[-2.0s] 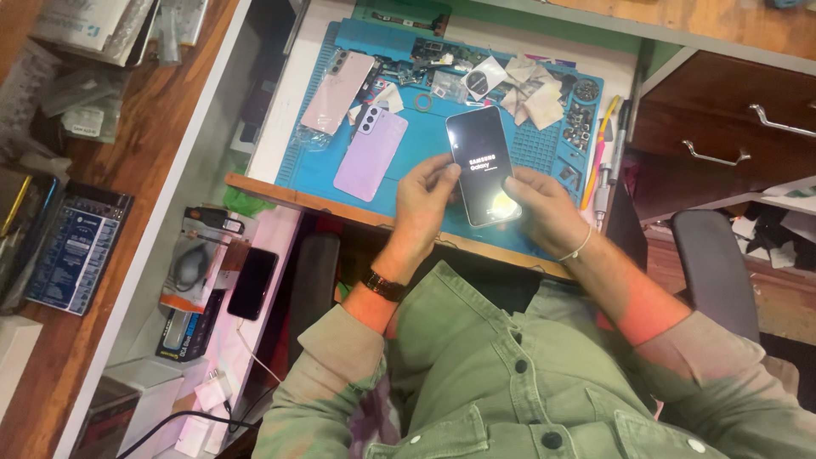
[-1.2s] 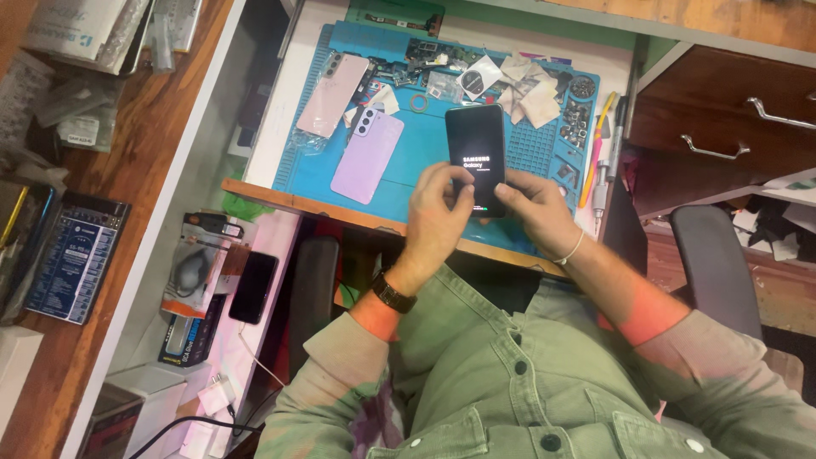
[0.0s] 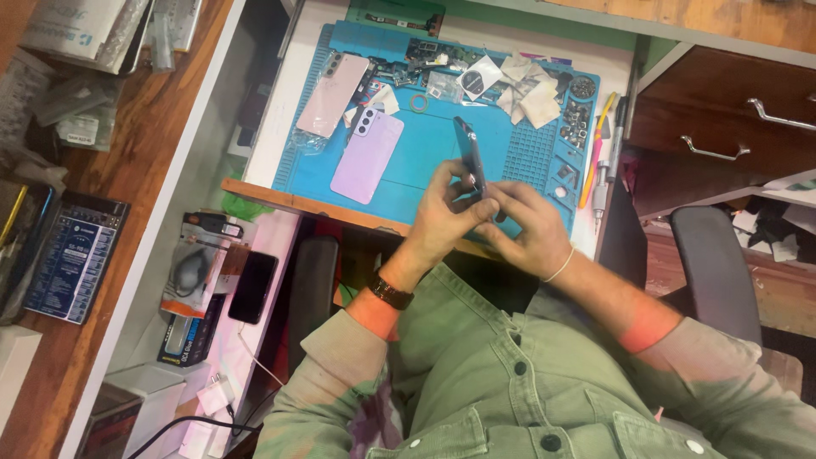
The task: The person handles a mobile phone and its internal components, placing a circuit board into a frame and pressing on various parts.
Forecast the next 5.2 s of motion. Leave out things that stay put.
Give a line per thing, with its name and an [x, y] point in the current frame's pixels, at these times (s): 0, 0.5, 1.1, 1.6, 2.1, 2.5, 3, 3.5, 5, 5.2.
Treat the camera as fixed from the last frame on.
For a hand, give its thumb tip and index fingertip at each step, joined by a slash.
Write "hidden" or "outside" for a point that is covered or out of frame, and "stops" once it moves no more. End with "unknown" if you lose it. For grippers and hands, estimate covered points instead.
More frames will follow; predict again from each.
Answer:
Samsung phone with exposed back: [471, 161] [469, 175] [483, 190] [485, 193] [506, 208] [505, 209] [500, 205] [496, 202] [474, 191] [474, 190]
left hand: [489, 202]/[473, 178] [455, 175]/[464, 140] [471, 187]/[497, 165] [469, 189]/[494, 166] [494, 206]/[522, 184] [497, 209]/[520, 183] [487, 197]/[519, 185] [476, 186]/[518, 192] [453, 183]/[480, 185] [451, 182]/[479, 178]
right hand: [481, 227]/[485, 187] [478, 250]/[485, 194] [484, 224]/[504, 156] [482, 230]/[500, 161] [535, 182]/[523, 192] [536, 183]/[525, 192] [540, 182]/[523, 182] [549, 176]/[528, 170] [483, 250]/[467, 235] [484, 248]/[471, 231]

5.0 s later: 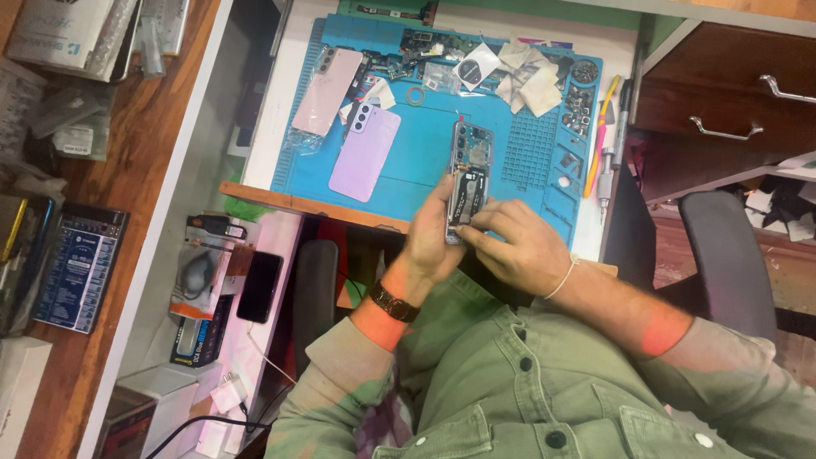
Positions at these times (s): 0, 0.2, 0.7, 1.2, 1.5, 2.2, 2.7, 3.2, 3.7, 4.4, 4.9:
Samsung phone with exposed back: [468, 182] [467, 182] [468, 178] [475, 182] [475, 184] [467, 173] [477, 161] [481, 152] [481, 153] [468, 177] [465, 159]
left hand: [447, 175]/[474, 176] [444, 175]/[473, 170] [439, 172]/[473, 162] [444, 171]/[491, 166] [445, 169]/[494, 171] [442, 172]/[459, 133] [454, 174]/[435, 145] [468, 191]/[469, 152] [463, 181]/[466, 152] [424, 161]/[424, 148] [405, 155]/[412, 153]
right hand: [479, 242]/[462, 228] [480, 240]/[465, 223] [484, 221]/[488, 191] [490, 221]/[498, 169] [500, 206]/[507, 158] [485, 231]/[478, 181] [500, 188]/[484, 171] [507, 173]/[487, 164] [507, 175]/[485, 168] [504, 188]/[479, 170] [509, 172]/[497, 160]

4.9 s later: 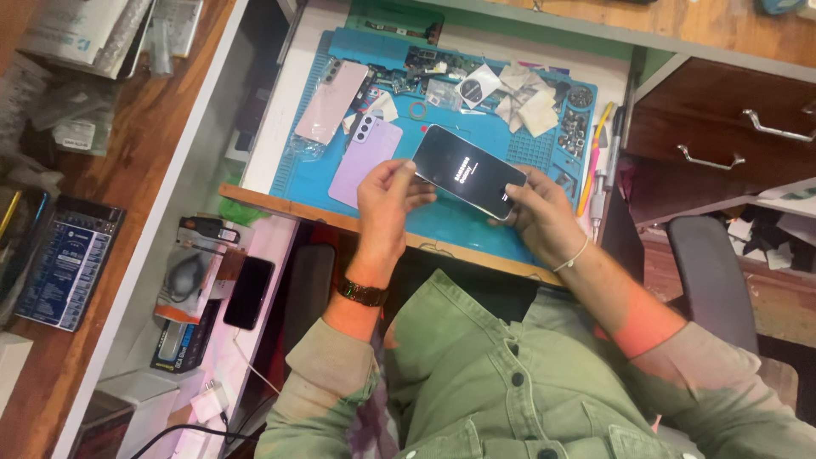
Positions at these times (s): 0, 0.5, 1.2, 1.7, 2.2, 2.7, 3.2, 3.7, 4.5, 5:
Samsung phone with exposed back: [469, 172] [470, 176] [451, 187] stops
left hand: [411, 165]/[418, 164] [413, 162]/[420, 162] [406, 163]/[411, 158] [421, 168]/[466, 158] [413, 169]/[467, 163] [403, 166]/[461, 161] [406, 163]/[465, 160] stops
right hand: [511, 188]/[500, 175] [516, 185]/[503, 177] [486, 232]/[485, 205] [471, 244]/[466, 219] [459, 258]/[456, 224] [463, 254]/[453, 226] [484, 234]/[473, 210] [508, 222]/[490, 214] [492, 221]/[490, 215] [492, 221]/[489, 215]

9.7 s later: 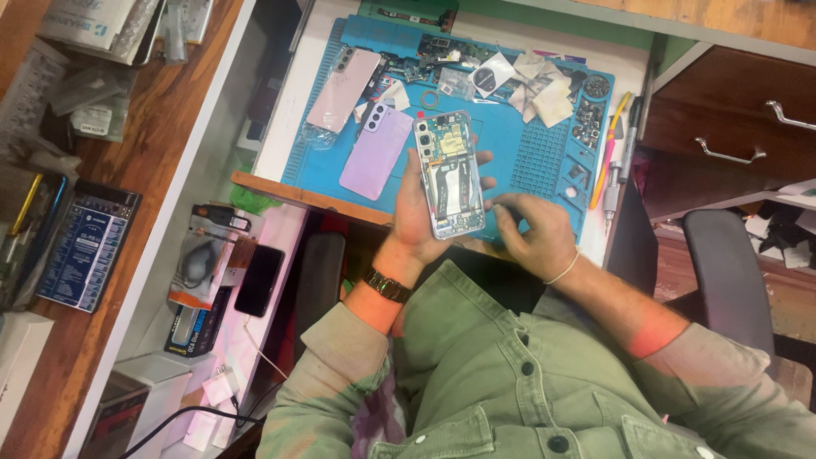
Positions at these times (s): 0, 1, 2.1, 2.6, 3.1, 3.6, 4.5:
Samsung phone with exposed back: [450, 175] [472, 187] [479, 193] [450, 174] [449, 175] [457, 175] [487, 163]
left hand: [406, 147]/[469, 137] [435, 158]/[492, 166] [445, 165]/[498, 168] [408, 147]/[469, 139] [407, 149]/[469, 141] [416, 157]/[471, 160] [459, 169]/[465, 150]
right hand: [498, 210]/[495, 204] [496, 209]/[500, 168] [482, 226]/[488, 178] [503, 222]/[485, 206] [490, 232]/[473, 214] [492, 220]/[488, 196] [512, 186]/[501, 173]

